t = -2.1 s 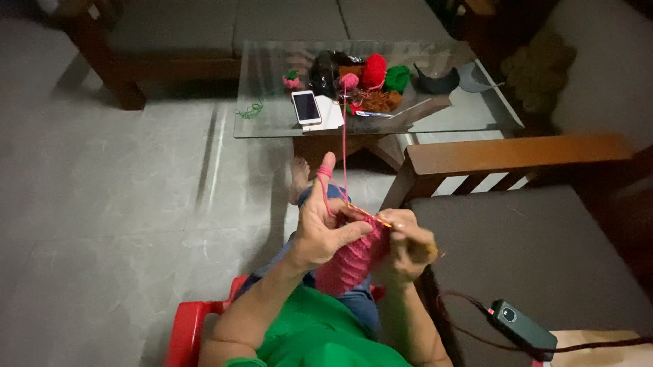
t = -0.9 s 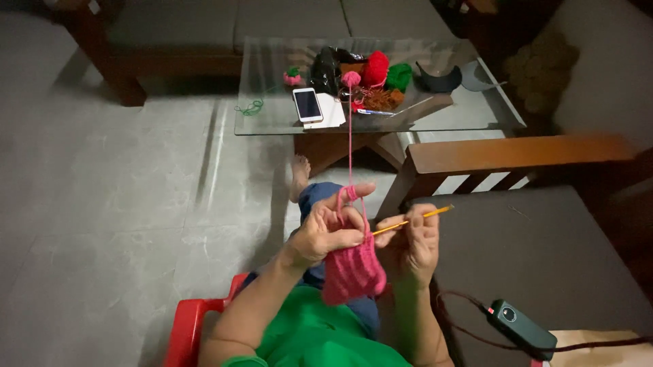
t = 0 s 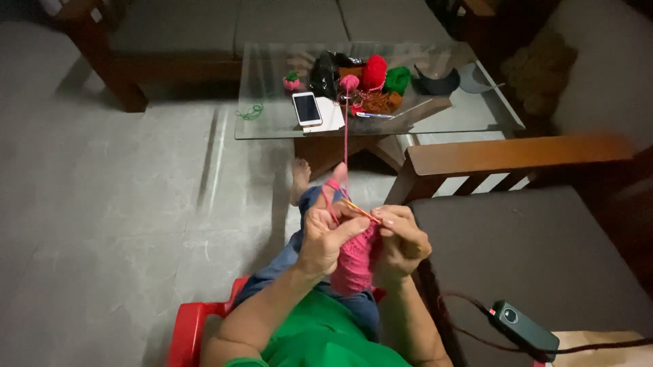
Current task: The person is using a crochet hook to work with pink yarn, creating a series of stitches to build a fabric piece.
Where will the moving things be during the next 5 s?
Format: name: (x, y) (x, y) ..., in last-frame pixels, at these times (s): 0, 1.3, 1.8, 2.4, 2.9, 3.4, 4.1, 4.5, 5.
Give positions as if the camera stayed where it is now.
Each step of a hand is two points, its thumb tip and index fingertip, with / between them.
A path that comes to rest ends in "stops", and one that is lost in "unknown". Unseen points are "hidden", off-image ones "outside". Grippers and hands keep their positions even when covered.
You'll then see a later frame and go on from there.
gold crochet hook: (382, 222) (420, 237) (423, 227) (402, 235) (403, 234) (382, 226) (416, 237) (425, 244) (431, 235)
pink crocheted fabric piece: (357, 259) (359, 243) (354, 260) (358, 268) (358, 269) (358, 263) stops
left hand: (372, 222)/(347, 173) (358, 217)/(362, 192) (365, 224)/(365, 194) (382, 231)/(359, 180) (381, 230)/(341, 167) (374, 225)/(342, 171) (372, 221)/(342, 168) (370, 228)/(351, 179) (373, 232)/(363, 188)
right hand: (380, 230)/(381, 223) (418, 233)/(415, 233) (428, 226)/(422, 226) (399, 241)/(397, 233) (406, 241)/(404, 234) (374, 241)/(380, 239) (418, 241)/(413, 233) (428, 245)/(422, 239) (441, 241)/(430, 234)

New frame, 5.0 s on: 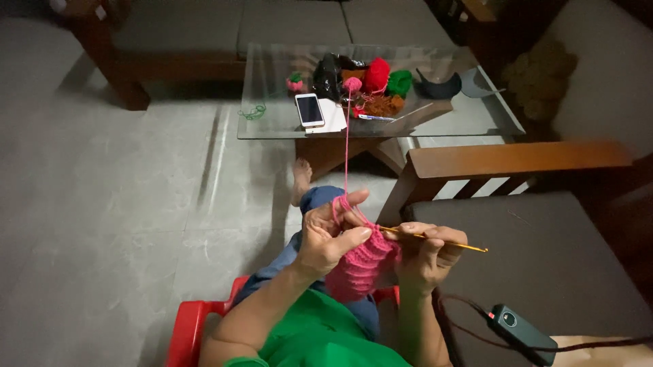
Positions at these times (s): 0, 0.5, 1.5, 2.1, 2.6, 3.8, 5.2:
gold crochet hook: (432, 240) (433, 238) (409, 219) (392, 230) (379, 226) (413, 228) (421, 238)
pink crocheted fabric piece: (362, 265) (359, 268) (366, 255) (359, 269) (361, 267) (351, 279) (336, 284)
left hand: (374, 235)/(365, 192) (370, 235)/(373, 195) (381, 232)/(363, 187) (371, 228)/(347, 176) (374, 230)/(355, 185) (372, 247)/(367, 213) (362, 251)/(367, 186)
right hand: (441, 245)/(431, 238) (442, 242)/(432, 236) (417, 217)/(411, 219) (391, 238)/(392, 232) (373, 237)/(377, 240) (426, 223)/(419, 223) (436, 238)/(424, 236)

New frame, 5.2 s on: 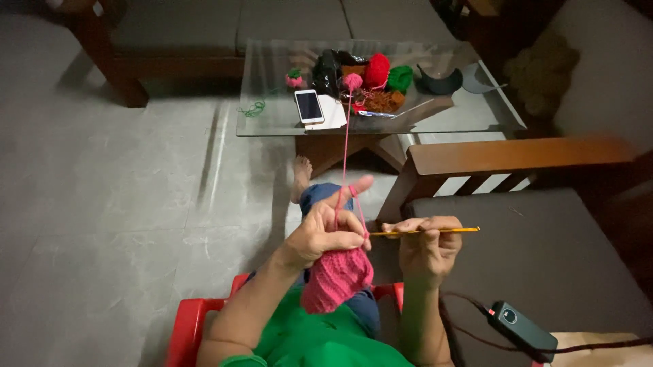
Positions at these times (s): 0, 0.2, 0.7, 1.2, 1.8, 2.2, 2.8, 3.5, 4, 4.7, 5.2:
gold crochet hook: (423, 231) (414, 227) (402, 221) (414, 213) (375, 197) (359, 184) (363, 180) (352, 180) (367, 175) (355, 177) (357, 174)
pink crocheted fabric piece: (338, 278) (340, 278) (370, 239) (372, 239) (350, 227) (339, 220) (335, 221) (339, 224) (337, 209) (335, 219) (333, 228)
left hand: (364, 245)/(368, 180) (361, 246)/(377, 191) (380, 224)/(366, 185) (370, 234)/(365, 178) (345, 235)/(349, 181) (334, 192)/(341, 170) (337, 187)/(335, 189) (324, 184)/(323, 187) (338, 239)/(329, 235) (362, 268)/(357, 229) (322, 278)/(311, 246)
right hand: (438, 232)/(426, 229) (429, 220)/(419, 218) (418, 224)/(408, 219) (427, 212)/(417, 209) (365, 194)/(367, 193) (350, 181)/(352, 178) (356, 178)/(361, 176) (349, 178)/(349, 177) (359, 170)/(360, 169) stops

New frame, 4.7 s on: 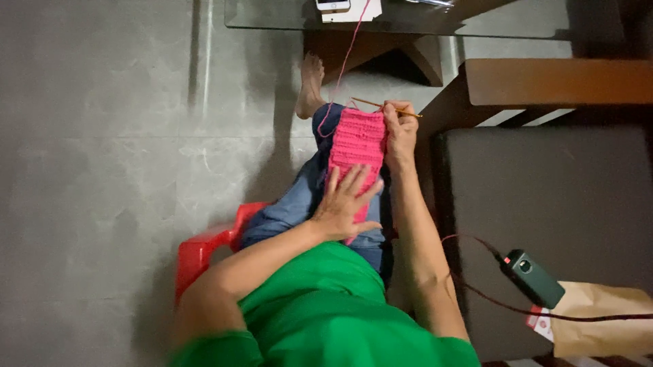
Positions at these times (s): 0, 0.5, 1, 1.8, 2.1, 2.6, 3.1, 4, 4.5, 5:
gold crochet hook: (387, 107) (391, 105) (393, 104) (402, 101) (422, 110) (440, 124) (437, 218) (452, 306) (473, 248) (474, 228)
pink crocheted fabric piece: (356, 163) (352, 174) (352, 167) (359, 169) (370, 191) (373, 205) (373, 259) (397, 339) (400, 301) (399, 267)
left hand: (382, 226)/(383, 182) (335, 230)/(324, 190) (366, 240)/(357, 245) (346, 173)/(342, 170) (363, 202)/(358, 188) (350, 205)/(353, 202) (385, 226)/(409, 167) (347, 230)/(311, 231) (371, 206)/(373, 225) (339, 200)/(392, 176)
right hand: (387, 105)/(388, 104) (392, 102)/(393, 101) (396, 101)/(397, 101) (404, 98)/(405, 97) (423, 104)/(426, 105) (438, 119)/(441, 118) (426, 222)/(437, 219) (450, 312)/(452, 305) (454, 245)/(462, 246) (452, 219)/(466, 227)

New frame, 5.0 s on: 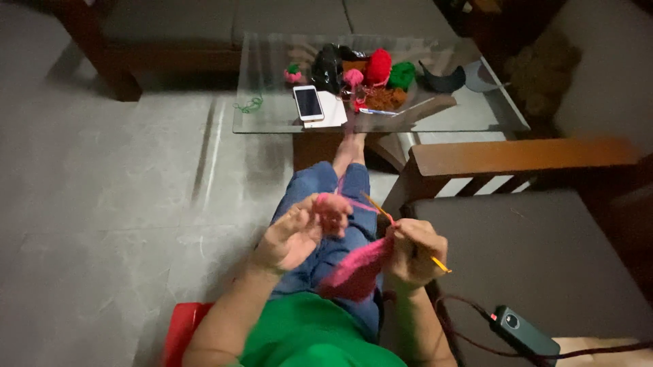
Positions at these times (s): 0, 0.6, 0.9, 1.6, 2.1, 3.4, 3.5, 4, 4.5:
gold crochet hook: (406, 232) (397, 207) (387, 203) (381, 238) (383, 245) (382, 226) (384, 230) (382, 241) (392, 231)
pink crocheted fabric piece: (358, 271) (352, 247) (337, 257) (332, 256) (336, 254) (317, 262) (319, 262) (332, 260) (315, 264)
left hand: (306, 213)/(345, 201) (382, 234)/(359, 182) (362, 229)/(339, 167) (359, 238)/(323, 160) (362, 241)/(341, 176) (341, 236)/(344, 196) (341, 231)/(343, 193) (355, 232)/(339, 177) (342, 243)/(350, 203)
right hand: (392, 230)/(399, 231) (403, 208)/(398, 202) (398, 198)/(389, 197) (375, 221)/(365, 219) (371, 240)/(368, 242) (398, 228)/(388, 224) (383, 241)/(361, 232) (378, 247)/(374, 239) (415, 228)/(403, 231)

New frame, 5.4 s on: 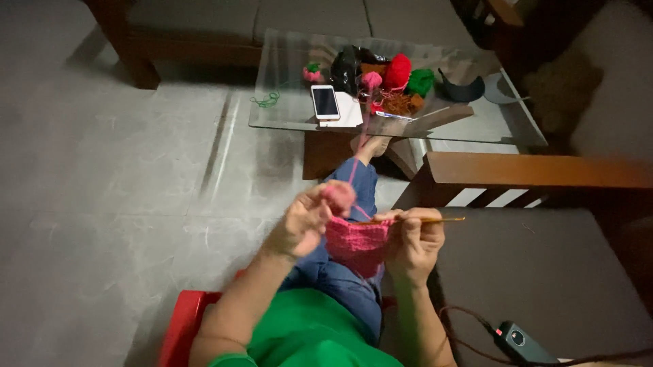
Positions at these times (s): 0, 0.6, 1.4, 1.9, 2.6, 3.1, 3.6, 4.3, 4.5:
gold crochet hook: (413, 220) (398, 241) (417, 220) (394, 232) (411, 226) (424, 223) (392, 236) (429, 237) (428, 236)
pink crocheted fabric piece: (358, 245) (355, 258) (338, 266) (353, 253) (362, 248) (365, 253) (354, 261) (340, 264) (335, 269)
pink yarn ball: (371, 81) (371, 81) (371, 81) (371, 81) (371, 81) (373, 83) (372, 86) (374, 107) (374, 107)
left hand: (333, 216)/(339, 188) (377, 233)/(361, 181) (358, 248)/(374, 210) (376, 246)/(377, 204) (366, 255)/(338, 156) (323, 206)/(350, 179) (377, 225)/(326, 160) (363, 242)/(342, 157) (362, 247)/(354, 163)
right hand: (410, 218)/(404, 221) (379, 248)/(384, 235) (426, 217)/(414, 220) (395, 229)/(391, 229) (421, 219)/(414, 220) (433, 220)/(423, 221) (375, 234)/(386, 239) (435, 242)/(427, 236) (434, 239)/(426, 234)

